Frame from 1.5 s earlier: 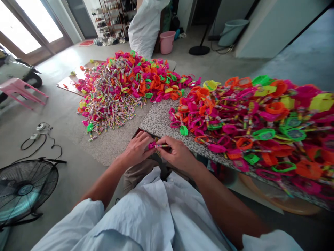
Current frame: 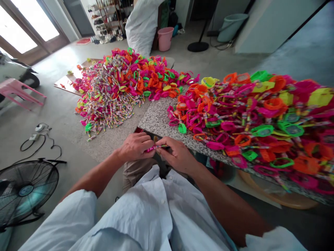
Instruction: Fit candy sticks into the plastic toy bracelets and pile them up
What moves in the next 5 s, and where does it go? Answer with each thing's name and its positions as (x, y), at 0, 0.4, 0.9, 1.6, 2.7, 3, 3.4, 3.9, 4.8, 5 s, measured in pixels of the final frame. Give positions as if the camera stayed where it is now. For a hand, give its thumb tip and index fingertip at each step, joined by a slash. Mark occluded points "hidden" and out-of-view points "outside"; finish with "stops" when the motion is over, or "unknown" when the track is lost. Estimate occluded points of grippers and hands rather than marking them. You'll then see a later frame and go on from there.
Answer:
pink plastic toy bracelet: (150, 149) (150, 149) (174, 116) hidden hidden hidden hidden hidden hidden hidden
wrapped candy stick: (161, 146) (161, 145) (188, 117) hidden hidden hidden hidden hidden hidden hidden
pink plastic toy bracelet: hidden hidden hidden hidden hidden (107, 110) (96, 105) (132, 126) (140, 130) (143, 129)
wrapped candy stick: hidden hidden hidden hidden (132, 128) (125, 126) (134, 124) (140, 126) (146, 127) (150, 131)
left hand: (156, 149)/(149, 150) (156, 147)/(148, 150) (152, 134)/(149, 117) (112, 112)/(111, 107) (110, 111)/(112, 111) (105, 109)/(107, 108) (94, 104)/(95, 104) (128, 122)/(126, 123) (141, 125)/(143, 123) (145, 128)/(145, 123)
right hand: (158, 148)/(156, 147) (158, 148)/(156, 146) (184, 116)/(183, 114) (194, 90)/(192, 87) (135, 118)/(136, 118) (128, 128)/(128, 128) (134, 126)/(134, 128) (138, 130)/(140, 128) (151, 132)/(145, 132) (147, 135)/(146, 130)

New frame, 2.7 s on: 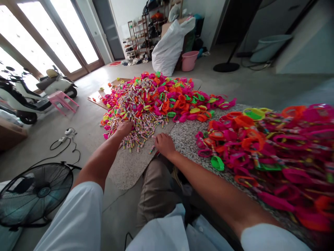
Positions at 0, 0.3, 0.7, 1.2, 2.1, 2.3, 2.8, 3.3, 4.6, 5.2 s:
pink plastic toy bracelet: hidden (129, 126) (122, 122) (159, 156) (167, 162) (172, 162) (176, 172) (169, 173) (172, 181) (176, 182)
wrapped candy stick: (153, 149) (146, 146) (156, 147) (170, 160) (179, 163) (182, 168) (188, 173) (184, 171) (187, 181) (190, 181)
left hand: (132, 128)/(133, 128) (128, 125)/(130, 125) (120, 122)/(120, 121) (156, 152)/(152, 151) (170, 157)/(171, 153) (174, 160)/(173, 153) (182, 180)/(178, 171) (180, 180)/(175, 171) (184, 191)/(184, 183) (189, 191)/(188, 186)
right hand: (157, 140)/(157, 139) (149, 149)/(149, 149) (156, 150)/(156, 151) (169, 165)/(169, 161) (185, 171)/(177, 169) (178, 172)/(176, 165) (183, 179)/(181, 172) (192, 179)/(183, 164) (193, 184)/(179, 178) (195, 185)/(180, 180)

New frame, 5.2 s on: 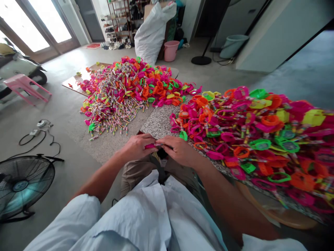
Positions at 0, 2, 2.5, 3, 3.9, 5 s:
pink plastic toy bracelet: hidden hidden hidden (104, 111) (128, 130) (144, 136)
wrapped candy stick: hidden hidden hidden (126, 127) (141, 130) (156, 136)
left hand: (158, 150)/(158, 148) (124, 129)/(125, 126) (108, 112)/(108, 110) (105, 113)/(105, 112) (129, 133)/(127, 133) (148, 139)/(147, 138)

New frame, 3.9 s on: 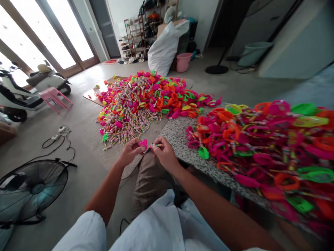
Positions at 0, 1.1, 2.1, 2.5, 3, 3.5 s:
pink plastic toy bracelet: (143, 144) (161, 154) (166, 156) (167, 159) (171, 159) (169, 153)
wrapped candy stick: (157, 145) (176, 156) (181, 158) (183, 160) (184, 159) (187, 155)
left hand: (144, 148)/(141, 146) (166, 158)/(165, 156) (171, 161)/(169, 156) (173, 160)/(168, 159) (175, 162)/(167, 160) (175, 156)/(175, 149)
right hand: (152, 146)/(155, 145) (170, 158)/(169, 155) (173, 157)/(174, 158) (177, 158)/(176, 158) (179, 158)/(178, 157) (182, 154)/(181, 154)

